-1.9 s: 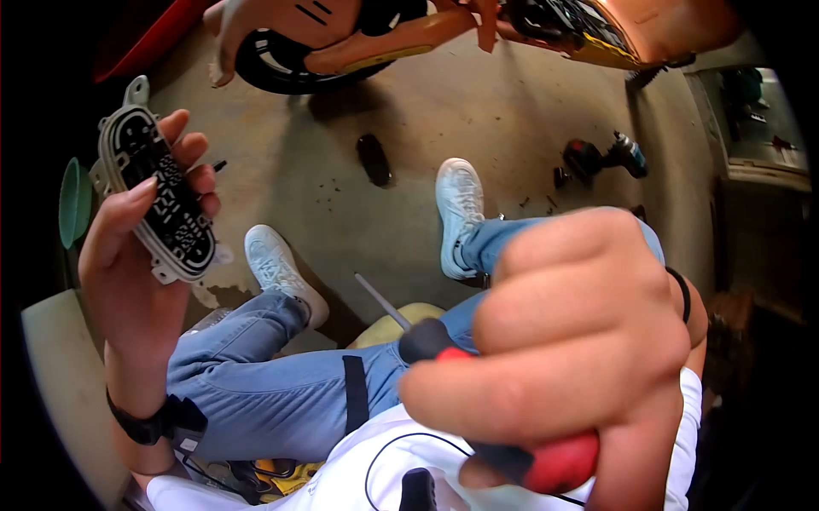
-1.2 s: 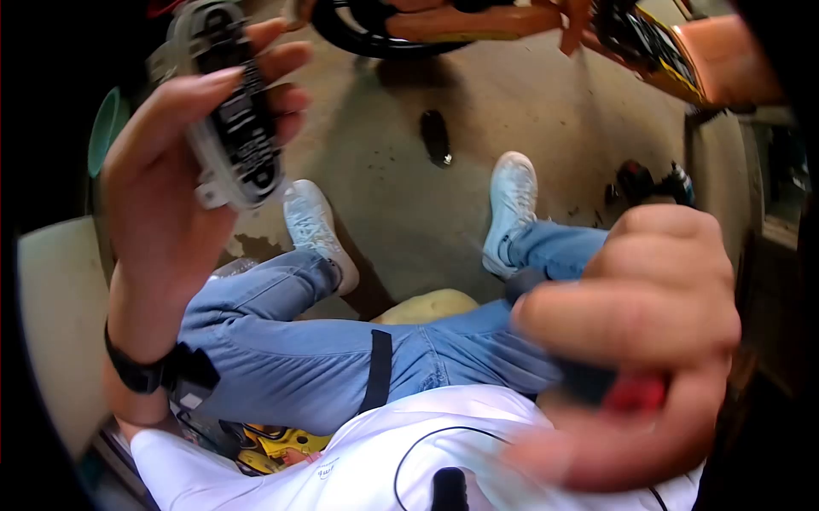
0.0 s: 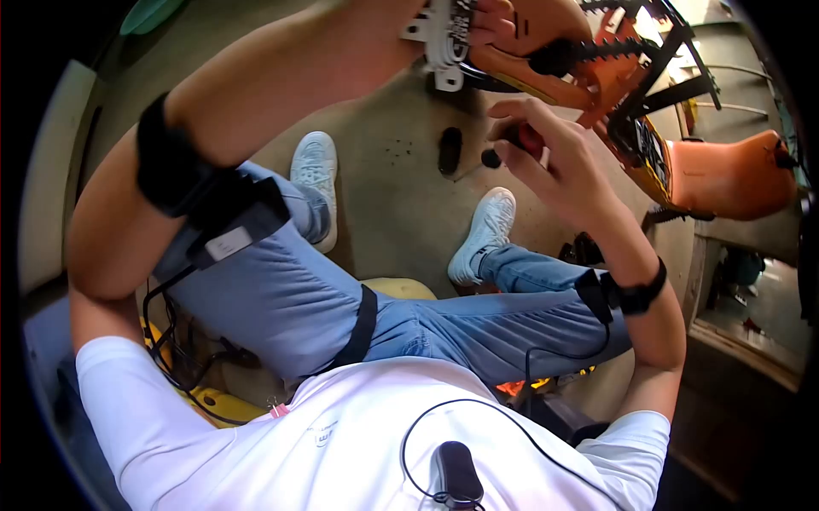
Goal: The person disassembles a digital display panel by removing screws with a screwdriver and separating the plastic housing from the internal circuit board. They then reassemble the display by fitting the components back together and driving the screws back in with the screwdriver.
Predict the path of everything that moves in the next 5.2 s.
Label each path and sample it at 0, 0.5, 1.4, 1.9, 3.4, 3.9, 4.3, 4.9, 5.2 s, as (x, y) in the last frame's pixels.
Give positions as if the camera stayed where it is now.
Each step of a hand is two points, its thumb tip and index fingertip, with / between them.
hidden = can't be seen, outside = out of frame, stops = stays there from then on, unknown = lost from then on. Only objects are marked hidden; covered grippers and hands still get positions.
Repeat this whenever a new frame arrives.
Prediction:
digital display panel in white housing: (448, 26) (438, 9) outside outside outside (538, 22) (547, 36) (543, 63) (540, 58)
red and black screwdriver: (493, 157) (419, 154) (503, 123) (597, 100) (695, 176) (686, 179) (681, 178) (656, 165) (653, 164)
small black screw: hidden hidden hidden (462, 67) (560, 51) (548, 89) (539, 91) (516, 100) (508, 97)
left hand: outside outside outside outside (560, 63)/(558, 17) (552, 85)/(571, 34) (544, 81)/(563, 38) (505, 80)/(530, 51) (510, 88)/(528, 54)
right hand: (504, 149)/(498, 119) (424, 150)/(425, 139) (428, 139)/(432, 131) (661, 112)/(642, 90) (756, 219)/(747, 188) (752, 214)/(742, 183) (747, 214)/(740, 178) (720, 199)/(721, 155) (712, 200)/(718, 154)

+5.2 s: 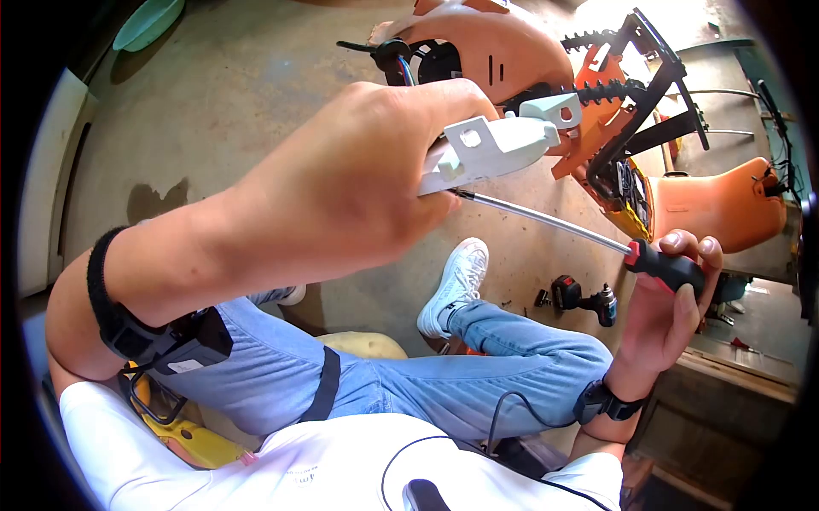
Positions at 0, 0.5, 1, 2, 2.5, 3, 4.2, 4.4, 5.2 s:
digital display panel in white housing: (493, 147) (396, 36) (347, 129) (369, 35) (382, 35) (359, 48) (394, 69) (424, 96) (447, 100)
red and black screwdriver: (624, 250) (626, 221) (501, 180) hidden hidden (497, 90) (656, 232) (670, 273) (672, 235)
dark oval display cover: (386, 213) (386, 213) (386, 213) (428, 188) (440, 197) hidden hidden hidden (467, 89)
small black screw: (454, 192) (477, 178) (500, 238) hidden hidden hidden (523, 274) (542, 298) (571, 126)
left hand: (454, 188)/(478, 142) (468, 89)/(444, 69) (481, 44)/(452, 84) (391, 24)/(404, 15) (403, 43)/(426, 8) (387, 35)/(384, 21) (434, 21)/(459, 31) (481, 55)/(503, 72) (509, 122)/(490, 123)
right hand: (689, 294)/(703, 233) (696, 248)/(694, 206) (489, 144)/(494, 136) (433, 196)/(436, 191) (431, 196)/(436, 193) (473, 94)/(487, 88) (752, 176)/(702, 162) (764, 241)/(724, 222) (732, 279)/(717, 243)

